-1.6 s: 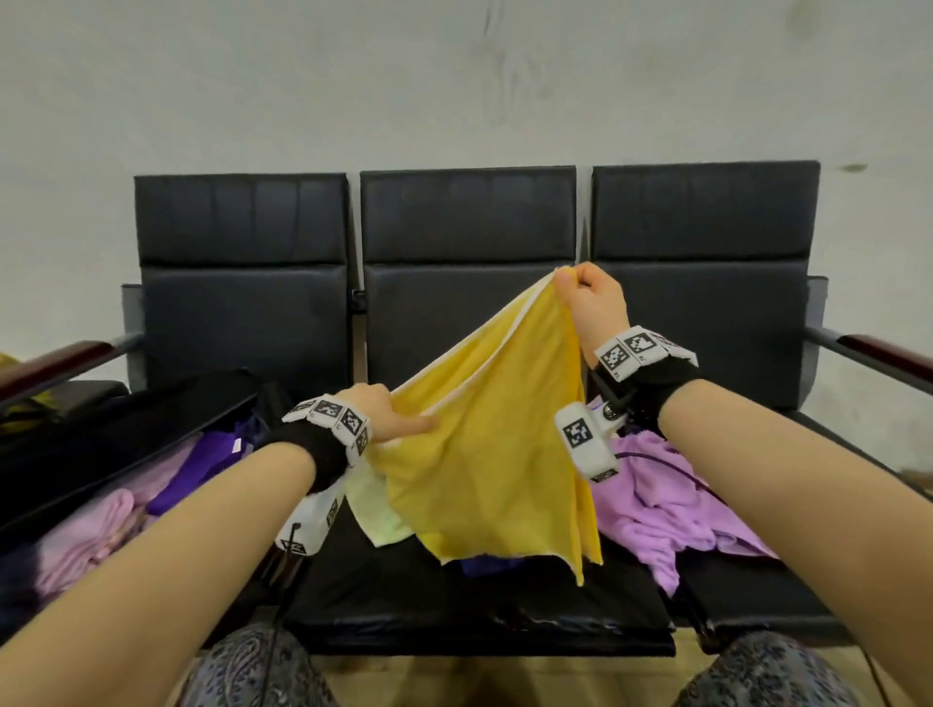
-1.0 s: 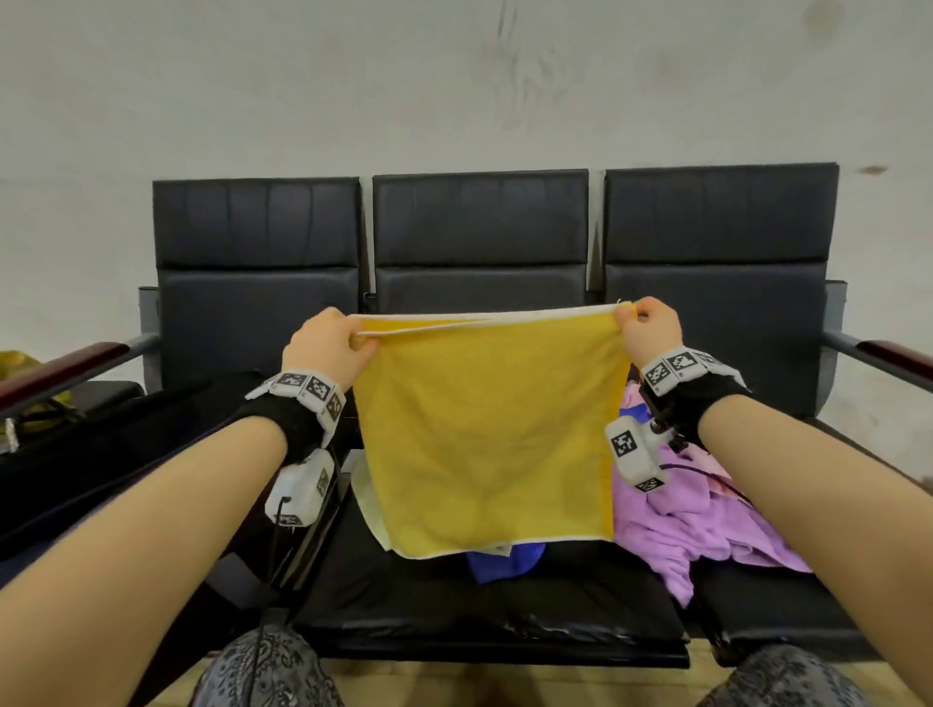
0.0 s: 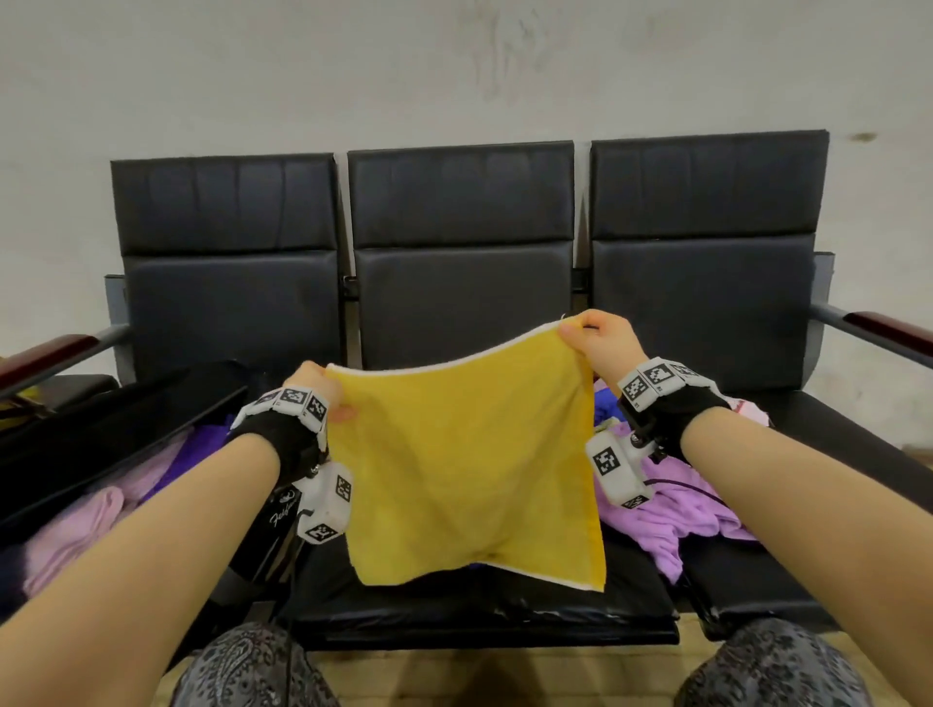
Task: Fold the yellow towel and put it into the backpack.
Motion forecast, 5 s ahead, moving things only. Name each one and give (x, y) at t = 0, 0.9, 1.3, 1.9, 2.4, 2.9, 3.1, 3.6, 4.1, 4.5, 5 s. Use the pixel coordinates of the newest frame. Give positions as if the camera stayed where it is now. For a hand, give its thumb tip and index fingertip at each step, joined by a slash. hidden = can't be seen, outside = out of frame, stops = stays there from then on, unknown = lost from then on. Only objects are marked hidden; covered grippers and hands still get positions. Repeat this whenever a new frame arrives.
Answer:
yellow towel: (469, 464) (478, 475) (442, 463) (441, 425) (474, 481) (476, 491) (482, 495) (485, 485) (464, 414) (458, 430) (467, 434)
left hand: (346, 395)/(326, 394) (463, 352)/(460, 358) (375, 331)/(378, 343) (302, 324)/(305, 335) (449, 373)/(446, 394) (468, 389)/(466, 401) (488, 406)/(473, 405) (479, 391)/(472, 377) (445, 387)/(427, 373) (431, 447)/(419, 424) (374, 442)/(385, 421)
right hand: (562, 329)/(566, 341) (525, 470)/(528, 455) (552, 485)/(544, 474) (554, 333)/(566, 353) (495, 401)/(504, 396) (485, 395)/(475, 400) (490, 411)/(481, 402) (482, 390)/(480, 384) (482, 308)/(485, 307) (517, 316)/(523, 318) (565, 378)/(564, 379)

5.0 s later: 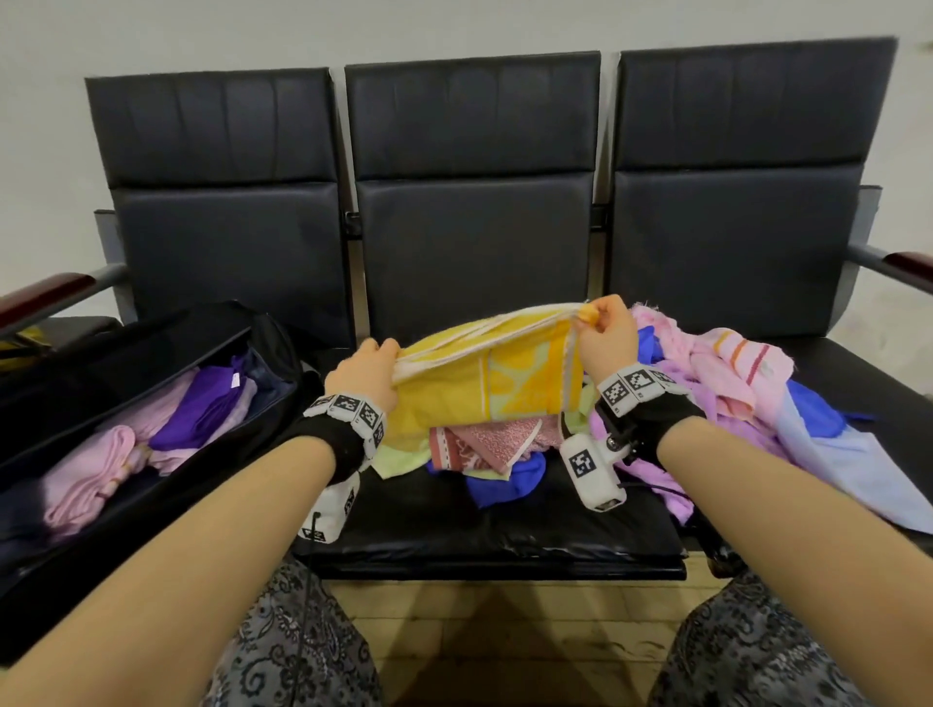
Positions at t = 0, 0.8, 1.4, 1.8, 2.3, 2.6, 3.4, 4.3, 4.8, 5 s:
yellow towel: (478, 375) (492, 470) (495, 470) (486, 454) (484, 374) (496, 440) (503, 473) (522, 444) (501, 441) (500, 460)
left hand: (382, 382)/(392, 361) (390, 500)/(404, 478) (404, 501)/(410, 472) (375, 420)/(385, 417) (340, 312)/(333, 310) (380, 371)/(374, 370) (499, 400)/(486, 400) (451, 407)/(455, 403) (454, 416)/(439, 371) (511, 421)/(494, 373)
right hand: (583, 317)/(583, 318) (602, 457)/(608, 461) (606, 454)/(604, 461) (602, 416)/(598, 421) (617, 332)/(614, 342) (619, 391)/(621, 402) (491, 418)/(482, 399) (569, 393)/(564, 392) (534, 372)/(527, 373) (511, 380)/(503, 380)

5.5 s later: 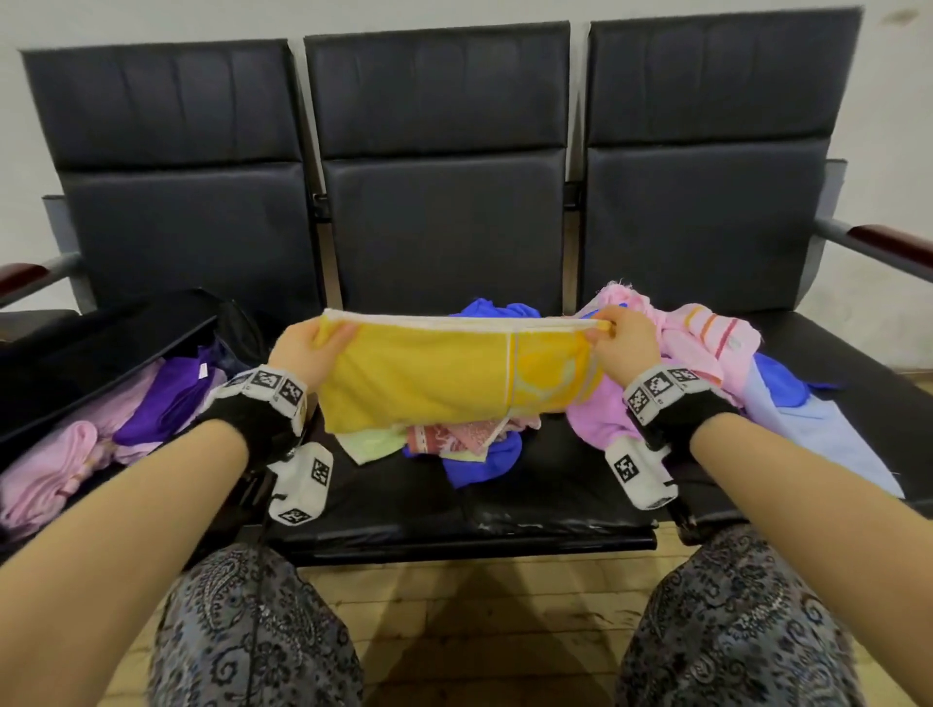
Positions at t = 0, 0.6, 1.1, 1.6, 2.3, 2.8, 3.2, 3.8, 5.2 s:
yellow towel: (459, 369) (459, 364) (453, 348) (445, 461) (468, 465) (489, 447) (498, 442) (499, 460) (515, 470)
left hand: (351, 324)/(346, 344) (341, 332)/(326, 327) (336, 351)/(326, 355) (351, 487)/(330, 484) (411, 420)/(392, 399) (543, 444)/(530, 433) (569, 451)/(564, 479) (458, 463)/(458, 439) (468, 490)/(471, 460)
right hand: (596, 331)/(588, 325) (584, 341)/(579, 336) (574, 356)/(572, 350) (553, 483)/(569, 477) (531, 470)/(527, 468) (537, 468)/(533, 462) (555, 421)/(546, 436) (543, 466)/(537, 469) (561, 506)/(547, 473)

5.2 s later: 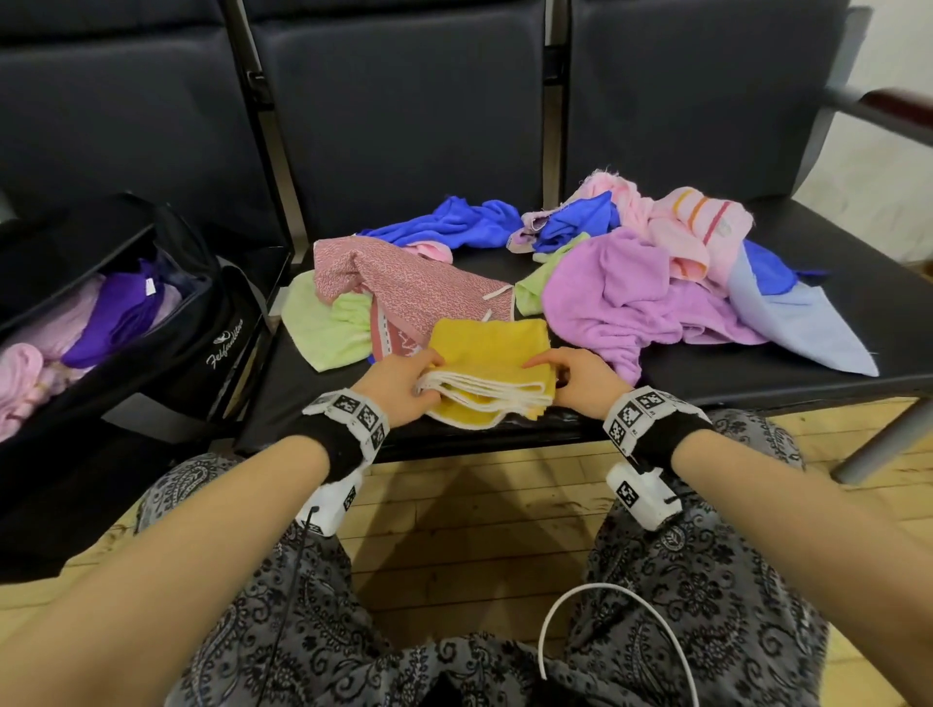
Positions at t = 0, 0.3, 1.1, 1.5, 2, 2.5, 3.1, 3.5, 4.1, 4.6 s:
yellow towel: (488, 370) (477, 369) (486, 355) (484, 358) (471, 365) (475, 374) (468, 372) (469, 366) (444, 309) (10, 205)
left hand: (440, 392)/(443, 363) (435, 373)/(437, 359) (451, 342)/(432, 348) (435, 331)/(422, 347) (433, 331)/(436, 314) (470, 357)/(473, 344) (452, 342)/(416, 345) unknown
right hand: (536, 402)/(522, 371) (502, 395)/(504, 378) (516, 326)/(531, 351) (518, 326)/(535, 340) (481, 351)/(462, 344) (482, 347)/(495, 347) (489, 360)/(491, 342) (489, 357)/(492, 345) (451, 321)/(447, 265) (58, 164)/(152, 207)

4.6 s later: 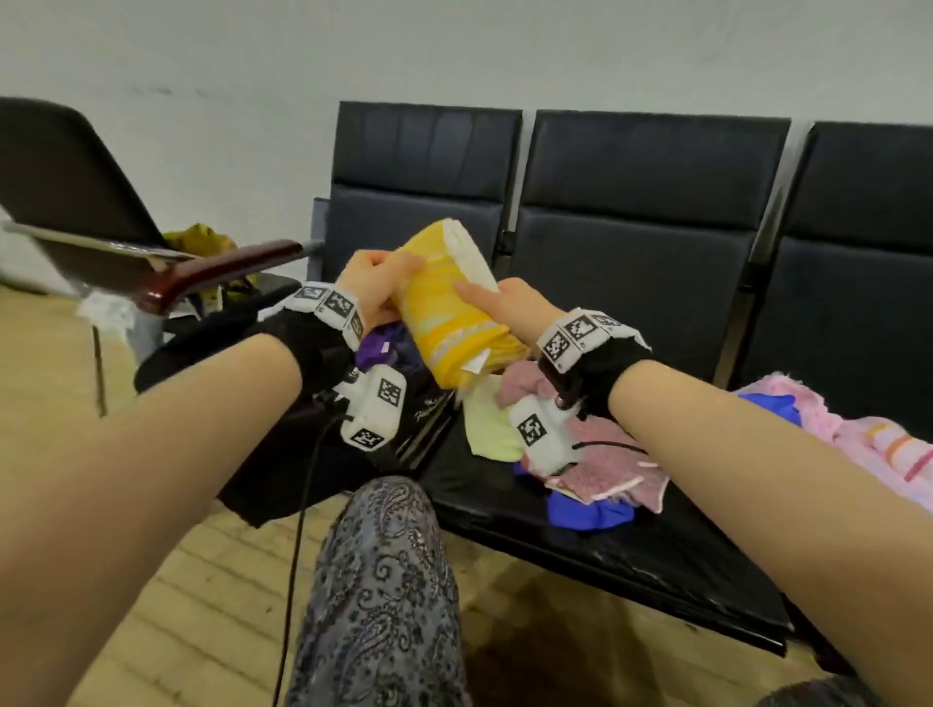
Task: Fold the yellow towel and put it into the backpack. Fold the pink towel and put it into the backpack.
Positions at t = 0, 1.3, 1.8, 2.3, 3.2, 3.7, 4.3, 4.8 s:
yellow towel: (452, 306) (300, 420) (307, 428) (309, 427) (298, 410) (293, 401) stops
dusty pink patterned towel: (598, 459) (598, 459) (598, 459) (598, 459) (598, 459) (598, 459) (603, 414) (596, 401)
right hand: (450, 284)/(468, 313) (293, 396)/(301, 400) (323, 392)/(329, 398) (330, 396)/(333, 404) (559, 315)/(556, 319) (672, 408)/(669, 413) (650, 447)/(658, 444) (642, 468)/(626, 453)

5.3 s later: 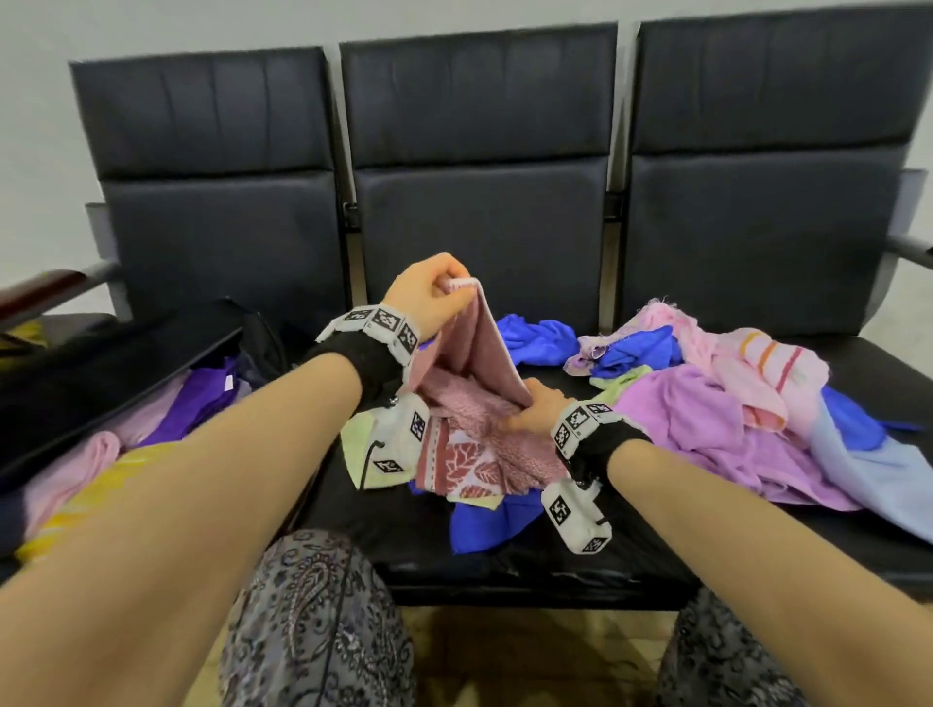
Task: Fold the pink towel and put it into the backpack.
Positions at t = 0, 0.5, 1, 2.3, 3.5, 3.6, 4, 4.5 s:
dusty pink patterned towel: (474, 401) (450, 384) (505, 330) (539, 396) (536, 433) (536, 427) (537, 373) (558, 356)
left hand: (477, 289)/(467, 288) (392, 201)/(392, 199) (492, 204)/(477, 213) (385, 227)/(391, 219) (527, 274)/(513, 285) (529, 264)/(505, 278) (516, 241)/(488, 278) (525, 342)/(509, 351)
right hand: (496, 428)/(518, 398) (521, 305)/(507, 309) (524, 162)/(517, 172) (618, 203)/(613, 221) (519, 280)/(504, 292) (516, 293)/(500, 295) (539, 147)/(552, 188) (632, 114)/(605, 114)

